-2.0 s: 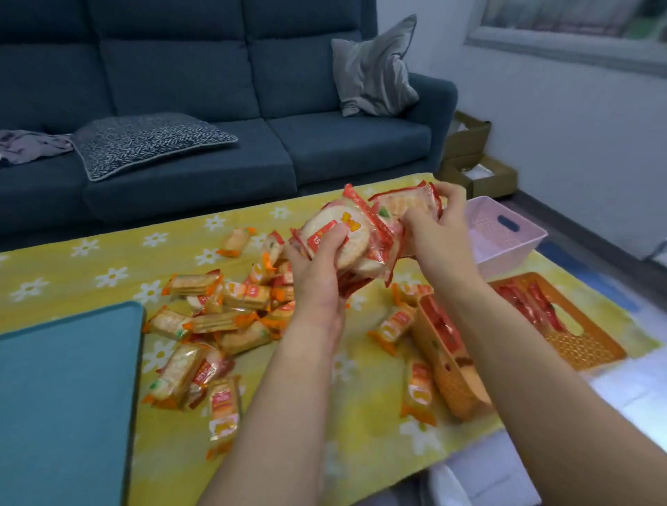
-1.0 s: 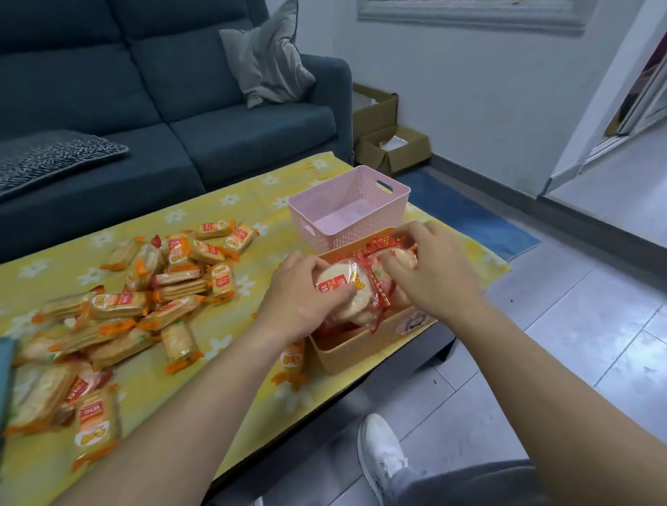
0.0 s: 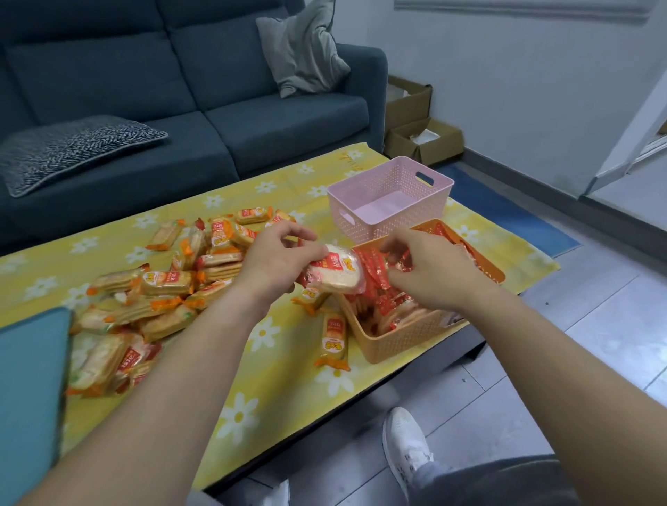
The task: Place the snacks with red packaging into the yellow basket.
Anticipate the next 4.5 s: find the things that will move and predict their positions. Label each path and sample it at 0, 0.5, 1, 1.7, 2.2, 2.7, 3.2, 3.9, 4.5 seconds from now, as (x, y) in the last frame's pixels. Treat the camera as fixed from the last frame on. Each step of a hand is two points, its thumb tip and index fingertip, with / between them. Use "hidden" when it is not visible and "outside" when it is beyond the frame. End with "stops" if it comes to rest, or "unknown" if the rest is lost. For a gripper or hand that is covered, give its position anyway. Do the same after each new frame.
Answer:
red-wrapped round rice cracker: (333, 271) (362, 304) (367, 307) (367, 307) hidden hidden hidden hidden hidden
red-wrapped round rice cracker: hidden hidden (401, 296) (408, 275) (387, 293) (369, 287) (370, 289) hidden hidden
red-wrapped round rice cracker: hidden hidden hidden hidden hidden hidden (411, 280) (416, 258) (394, 280)
left hand: (327, 245)/(318, 238) (365, 274)/(355, 266) (368, 283)/(362, 276) (384, 313)/(362, 278) (374, 289)/(375, 257) (387, 305)/(378, 269) (395, 309)/(378, 273) (387, 296)/(386, 300) (417, 304)/(404, 234)
right hand: (391, 266)/(378, 250) (399, 308)/(370, 294) (406, 276)/(401, 271) (416, 236)/(422, 238) (389, 255)/(394, 254) (404, 271)/(390, 270) (416, 262)/(410, 262) (433, 234)/(433, 238) (405, 244)/(406, 272)

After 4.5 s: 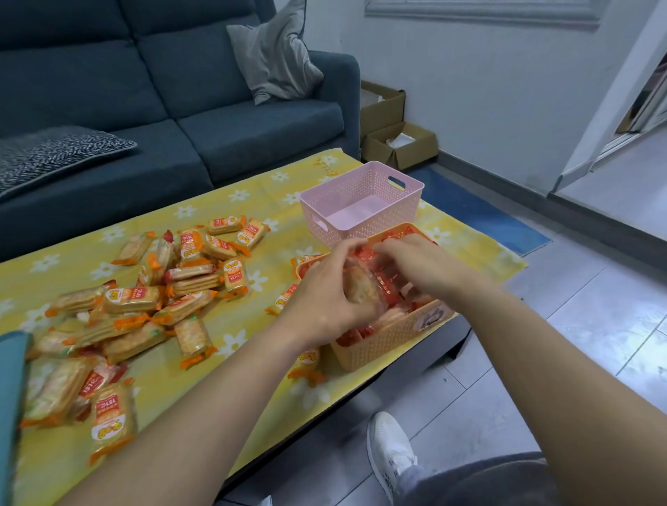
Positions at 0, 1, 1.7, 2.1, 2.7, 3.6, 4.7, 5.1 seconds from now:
red-wrapped round rice cracker: hidden (407, 267) (400, 262) (390, 296) (374, 285) hidden hidden hidden
red-wrapped round rice cracker: hidden hidden (429, 286) hidden hidden (394, 277) (385, 298) hidden
red-wrapped round rice cracker: hidden hidden hidden hidden hidden hidden (416, 295) (419, 262)
left hand: (385, 310)/(371, 240) (356, 304)/(362, 266) (386, 306)/(370, 278) (365, 290)/(365, 292) (376, 301)/(373, 297) (371, 284)/(374, 248) (369, 295)/(382, 301) (392, 288)/(389, 247)
right hand: (372, 250)/(374, 278) (408, 236)/(410, 239) (425, 255)/(398, 255) (419, 274)/(390, 289) (397, 282)/(387, 284) (412, 265)/(417, 256) (432, 278)/(421, 269) (434, 248)/(430, 245)

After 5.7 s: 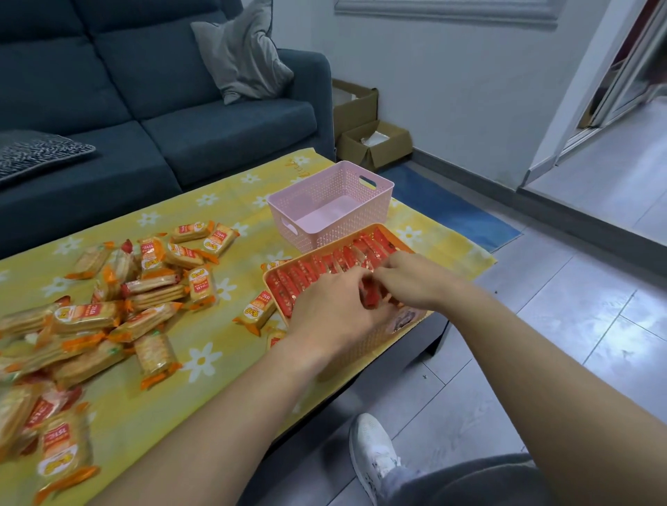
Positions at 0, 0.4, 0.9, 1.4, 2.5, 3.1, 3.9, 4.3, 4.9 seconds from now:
red-wrapped round rice cracker: (372, 292) (372, 298) (355, 310) hidden hidden hidden hidden hidden hidden
stack of red-wrapped rice crackers: hidden hidden hidden hidden outside (8, 405) outside outside outside
red-wrapped round rice cracker: hidden hidden hidden (130, 259) (130, 259) (130, 259) (75, 251) (81, 293) (89, 272)
left hand: (395, 295)/(376, 280) (365, 282)/(371, 294) (335, 285)/(342, 285) (90, 377)/(106, 368) outside (13, 400)/(4, 392) outside outside/(2, 307) outside
right hand: (380, 273)/(390, 294) (374, 283)/(383, 305) (353, 271)/(360, 277) (184, 345)/(174, 324) (3, 299)/(17, 305) (23, 361)/(45, 356) (57, 239)/(67, 242) (43, 280)/(53, 299) (65, 269)/(79, 257)

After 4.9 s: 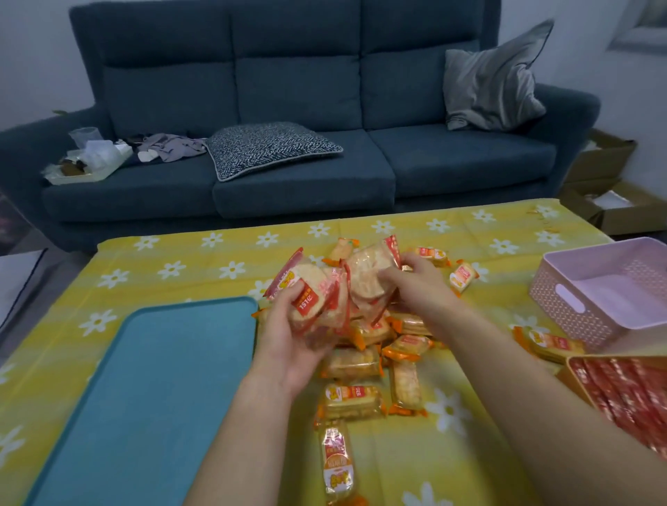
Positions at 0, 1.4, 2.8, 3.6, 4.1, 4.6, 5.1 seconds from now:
stack of red-wrapped rice crackers: (311, 294) (353, 282) outside outside outside outside outside
left hand: (309, 287)/(322, 286) (354, 269)/(346, 273) outside outside/(661, 367) outside/(666, 353) outside outside
right hand: (380, 273)/(383, 262) (472, 297)/(464, 283) outside outside outside outside outside

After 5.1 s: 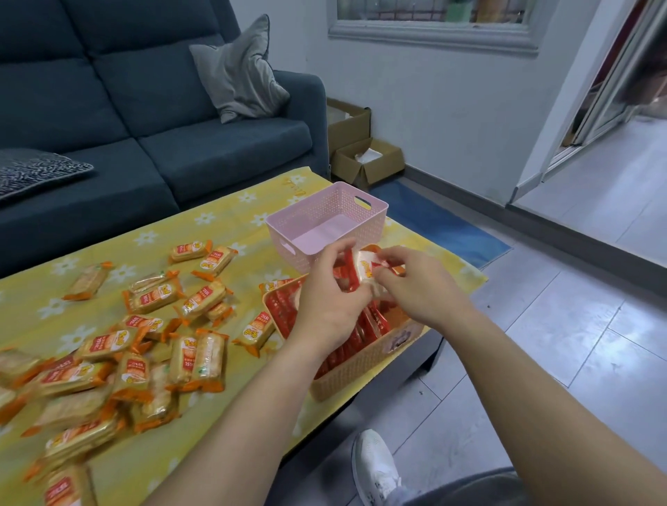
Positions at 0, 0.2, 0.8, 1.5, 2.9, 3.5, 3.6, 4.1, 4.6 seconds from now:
stack of red-wrapped rice crackers: (349, 280) (313, 296) (325, 300) (334, 312) hidden hidden hidden hidden hidden
red-wrapped round rice cracker: (367, 269) (390, 267) (382, 308) hidden hidden hidden hidden hidden hidden
red-wrapped round rice cracker: hidden hidden (315, 283) (411, 266) hidden hidden hidden hidden hidden
red-wrapped round rice cracker: hidden hidden hidden hidden (414, 283) (375, 302) hidden hidden hidden
left hand: (382, 284)/(361, 237) (384, 292)/(374, 239) (333, 303)/(294, 268) (343, 311)/(322, 268) (398, 332)/(402, 302) (352, 315)/(359, 304) (301, 317)/(314, 306) (114, 421)/(116, 364) (32, 421)/(36, 427)
right hand: (376, 263)/(372, 255) (376, 266)/(384, 288) (385, 303)/(389, 318) (413, 257)/(411, 251) (424, 282)/(419, 260) (381, 273)/(384, 273) (326, 276)/(328, 274) (119, 409)/(104, 357) (102, 378)/(136, 345)

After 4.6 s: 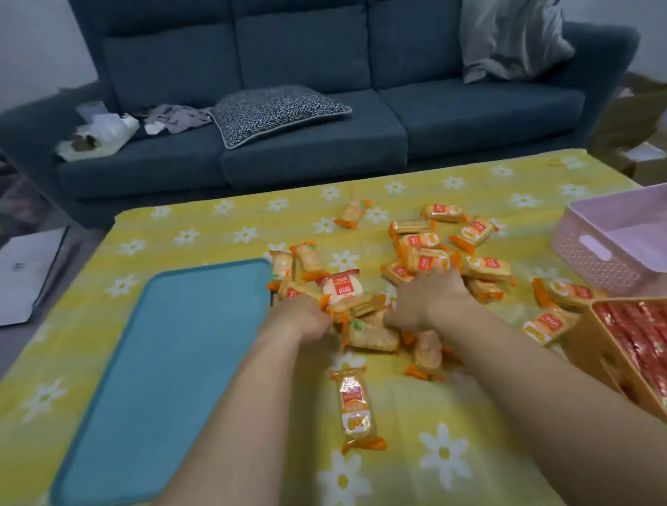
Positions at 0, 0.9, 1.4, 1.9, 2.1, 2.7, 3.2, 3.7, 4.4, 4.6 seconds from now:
yellow-orange plastic basket: (623, 355) (623, 355) (623, 355) (623, 355) (623, 355) (623, 355) (623, 355) (623, 355) outside outside
red-wrapped round rice cracker: (341, 288) (349, 267) (358, 248) outside outside outside outside outside hidden hidden
left hand: (327, 318)/(320, 323) (358, 267)/(354, 266) (360, 252)/(362, 254) outside outside outside outside outside outside (629, 335)/(633, 348)
right hand: (384, 309)/(400, 289) (428, 247)/(441, 219) (400, 275)/(400, 250) outside outside outside outside outside outside outside

